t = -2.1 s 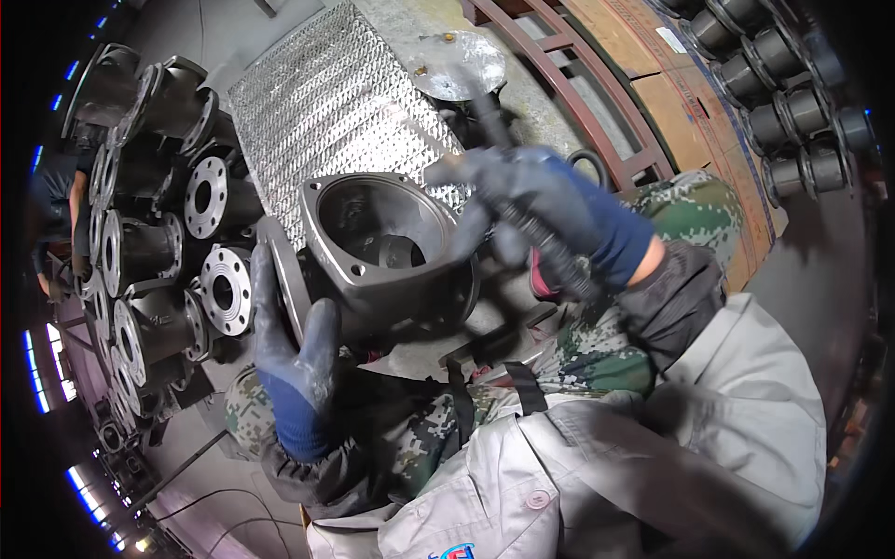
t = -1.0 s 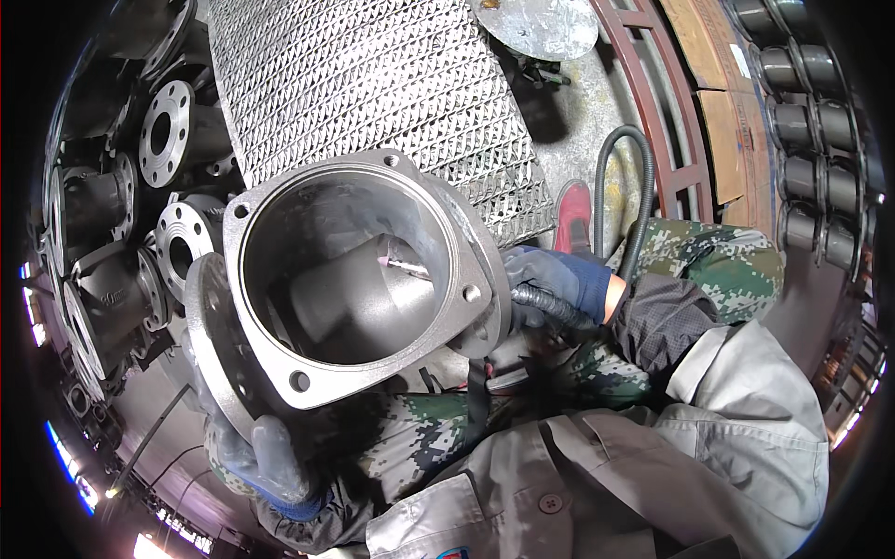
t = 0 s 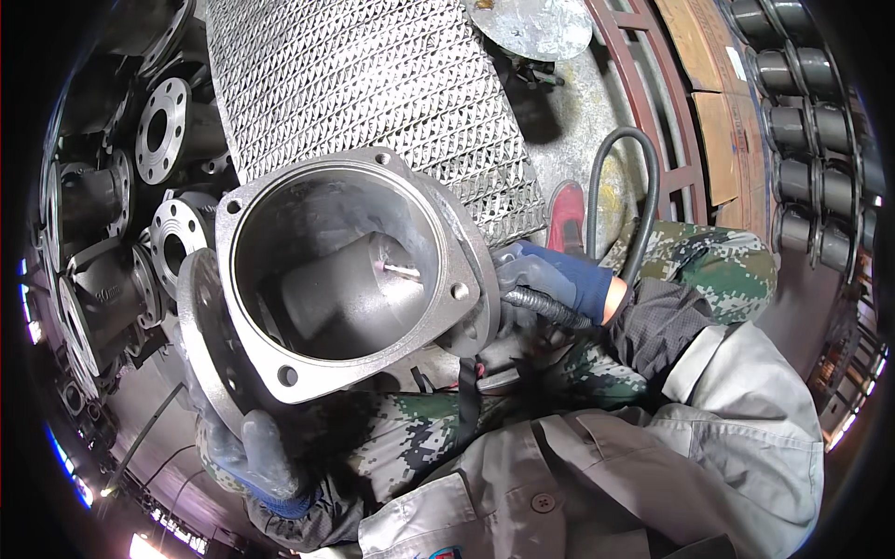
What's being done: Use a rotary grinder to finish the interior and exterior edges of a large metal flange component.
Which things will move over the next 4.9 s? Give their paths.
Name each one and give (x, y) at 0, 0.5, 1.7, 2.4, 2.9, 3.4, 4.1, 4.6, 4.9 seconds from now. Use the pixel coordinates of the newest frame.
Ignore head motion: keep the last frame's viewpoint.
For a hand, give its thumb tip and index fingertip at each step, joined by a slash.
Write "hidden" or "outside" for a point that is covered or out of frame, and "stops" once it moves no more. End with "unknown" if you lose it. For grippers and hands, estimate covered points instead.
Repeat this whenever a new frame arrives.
large flanged metal valve body: (340, 285) (336, 285) (327, 298) (311, 313) (310, 310) (332, 306) (332, 322) stops
flexible-shaft rotary grinder: (515, 295) (520, 284) (511, 286) (454, 234) (445, 257) (562, 170) (283, 310) stops
thin metal scraper blade: hidden hidden hidden (508, 212) (496, 228) (618, 106) (241, 315) stops
left hand: (236, 415)/(229, 376) (238, 407)/(231, 372) (255, 413)/(232, 394) (270, 411)/(255, 388) (280, 407)/(262, 378) (276, 399)/(263, 374) (265, 392)/(268, 379) (267, 398)/(262, 372) (262, 392)/(262, 372)
right hand: (508, 309)/(487, 307) (495, 279)/(478, 285) (490, 285)/(485, 283) (461, 255)/(441, 269) (460, 282)/(442, 267) (583, 157)/(558, 153) (359, 205)/(357, 193) (302, 287)/(310, 266) (289, 291)/(301, 268)

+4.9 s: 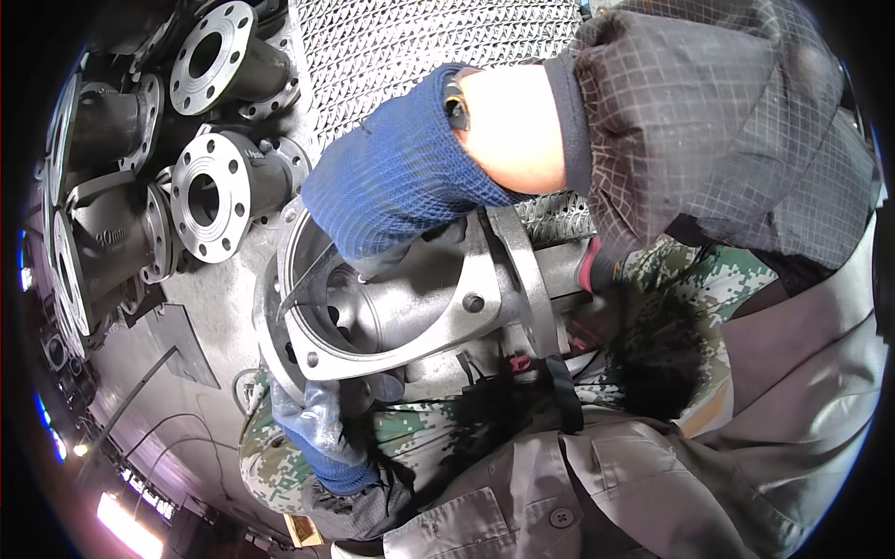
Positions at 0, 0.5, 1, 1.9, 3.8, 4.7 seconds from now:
large flanged metal valve body: (403, 298) (398, 291) (377, 291) (464, 238) (452, 264) (440, 246)
flexible-shaft rotary grinder: (368, 274) (366, 252) (365, 223) (603, 300) (558, 111) (568, 139)
thin metal scraper blade: (315, 273) (314, 274) (291, 225) (606, 161) (576, 96) (595, 145)
left hand: (309, 369)/(302, 344) (311, 367)/(305, 353) (318, 384)/(298, 357) (380, 346)/(314, 274) (361, 354)/(292, 325) (201, 432)/(216, 336)
right hand: (384, 248)/(395, 225) (388, 217)/(403, 201) (392, 175)/(402, 184) (597, 169)/(558, 166) (555, 125)/(530, 143) (572, 155)/(547, 165)

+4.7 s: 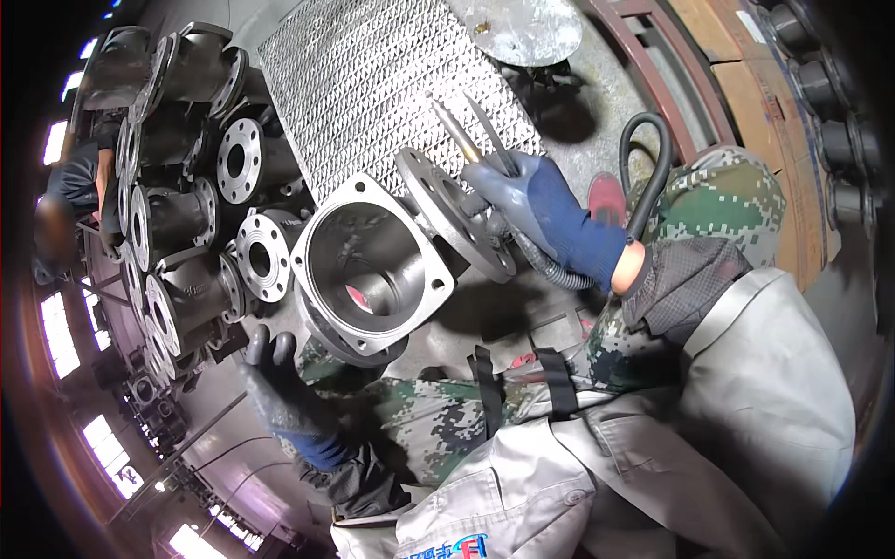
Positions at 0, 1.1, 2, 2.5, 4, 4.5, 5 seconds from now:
large flanged metal valve body: (387, 263) (382, 224) (385, 233) (385, 278) (391, 268) (391, 267) (392, 255)
flexible-shaft rotary grinder: (473, 157) (448, 129) (460, 137) (433, 155) (366, 210) (367, 185) (538, 147)
thin metal scraper blade: (501, 151) (483, 121) (493, 128) (465, 139) (321, 200) (318, 177) (578, 128)
left hand: (240, 375)/(260, 330) (275, 262)/(302, 226) (288, 284)/(315, 247) (307, 331)/(314, 295) (318, 340)/(311, 310) (317, 334)/(309, 309) (331, 320)/(308, 285)
right hand: (471, 169)/(471, 182) (445, 141)/(449, 156) (451, 153)/(453, 163) (448, 217)/(438, 183) (344, 171)/(351, 164) (335, 147)/(342, 144) (541, 168)/(522, 160)

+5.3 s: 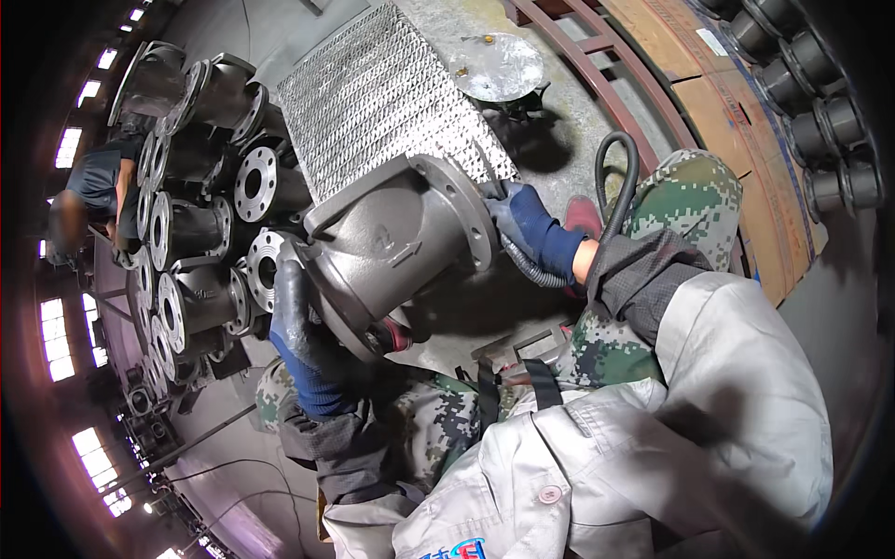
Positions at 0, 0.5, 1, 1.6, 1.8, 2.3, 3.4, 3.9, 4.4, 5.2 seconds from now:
large flanged metal valve body: (387, 252) (389, 251) (386, 246) (384, 256) (382, 235) (356, 224) (369, 267) (373, 277) (373, 262) (398, 224)
flexible-shaft rotary grinder: (501, 235) (444, 168) (447, 175) (493, 218) (479, 181) (432, 142) (480, 240) (431, 175) (414, 154) (505, 229)
thin metal scraper blade: (492, 179) (469, 155) (468, 164) (490, 207) (488, 194) (450, 137) (463, 181) (435, 148) (428, 139) (544, 221)
left hand: (347, 292)/(291, 251) (291, 287)/(327, 259) (293, 278)/(325, 254) (317, 301)/(276, 266) (306, 284)/(277, 235) (254, 249)/(268, 228) (284, 285)/(286, 256) (299, 297)/(243, 266) (292, 278)/(296, 260) (338, 243)/(326, 224)
right hand: (472, 199)/(468, 194) (444, 176)/(436, 183) (442, 183)/(445, 185) (452, 182)/(442, 196) (456, 168)/(444, 172) (423, 149)/(417, 162) (439, 207)/(425, 208) (417, 181)/(415, 185) (413, 172)/(417, 177) (505, 237)/(488, 216)

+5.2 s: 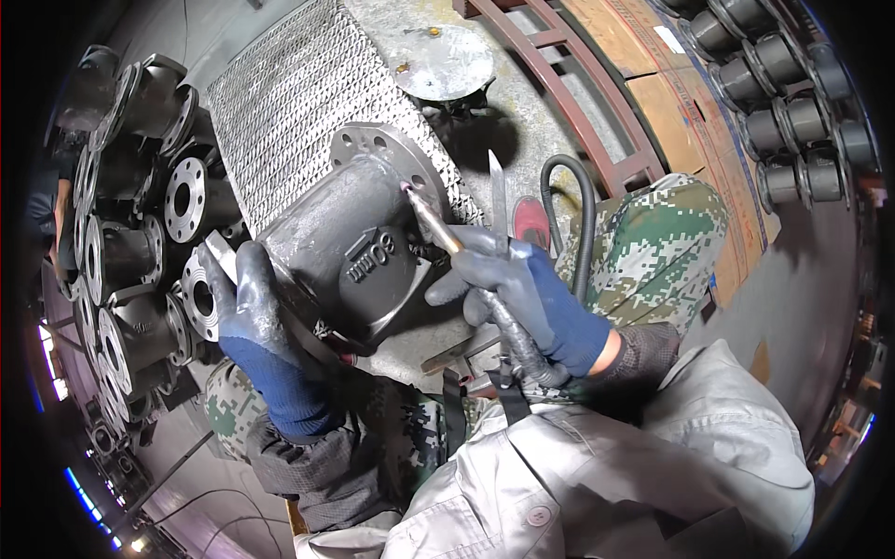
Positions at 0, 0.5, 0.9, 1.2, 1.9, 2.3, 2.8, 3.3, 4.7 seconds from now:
large flanged metal valve body: (336, 249) (349, 240) (357, 233) (362, 228) (325, 213) (327, 213) (327, 212) (318, 218) (323, 224)
flexible-shaft rotary grinder: (456, 247) (453, 229) (454, 214) (449, 210) (458, 232) (442, 232) (450, 233) (445, 231) (422, 215)
thin metal scraper blade: (499, 238) (503, 228) (499, 215) (491, 209) (500, 211) (477, 208) (472, 206) (464, 206) (433, 205)
left hand: (271, 276)/(256, 253) (280, 262)/(255, 223) (297, 253)/(253, 217) (297, 215)/(228, 211) (224, 199)/(207, 165) (218, 192)/(215, 160) (232, 197)/(220, 158) (194, 207)/(208, 191) (215, 257)/(250, 236)
right hand: (457, 259)/(435, 231) (464, 226)/(437, 233) (461, 224)/(435, 227) (455, 221)/(430, 215) (468, 245)/(440, 236) (455, 230)/(431, 232) (458, 241)/(438, 236) (446, 236)/(426, 219) (423, 236)/(408, 207)

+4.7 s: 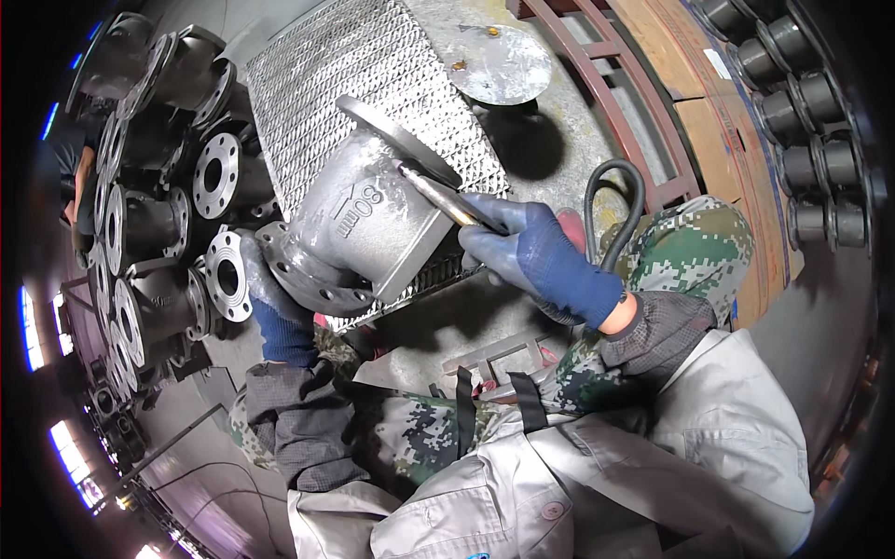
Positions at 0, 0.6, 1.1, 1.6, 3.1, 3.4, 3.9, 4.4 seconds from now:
flexible-shaft rotary grinder: (470, 221) (436, 290) (406, 312) (406, 325) (468, 350) (458, 342) (451, 344) (450, 344)
thin metal scraper blade: (482, 212) (456, 272) (445, 289) (435, 304) (440, 218) (439, 184) (428, 191) (424, 189)
left hand: (247, 238)/(285, 220) (330, 328)/(365, 318) (389, 330)/(401, 313) (365, 313)/(391, 301) (500, 343)/(498, 325) (470, 319)/(488, 306) (469, 325)/(480, 307) (460, 322)/(478, 307)
right hand: (470, 244)/(456, 211) (446, 310)/(421, 265) (406, 323)/(387, 291) (409, 338)/(390, 316) (449, 266)/(443, 210) (472, 213)/(451, 167) (476, 214)/(436, 181) (485, 218)/(442, 184)

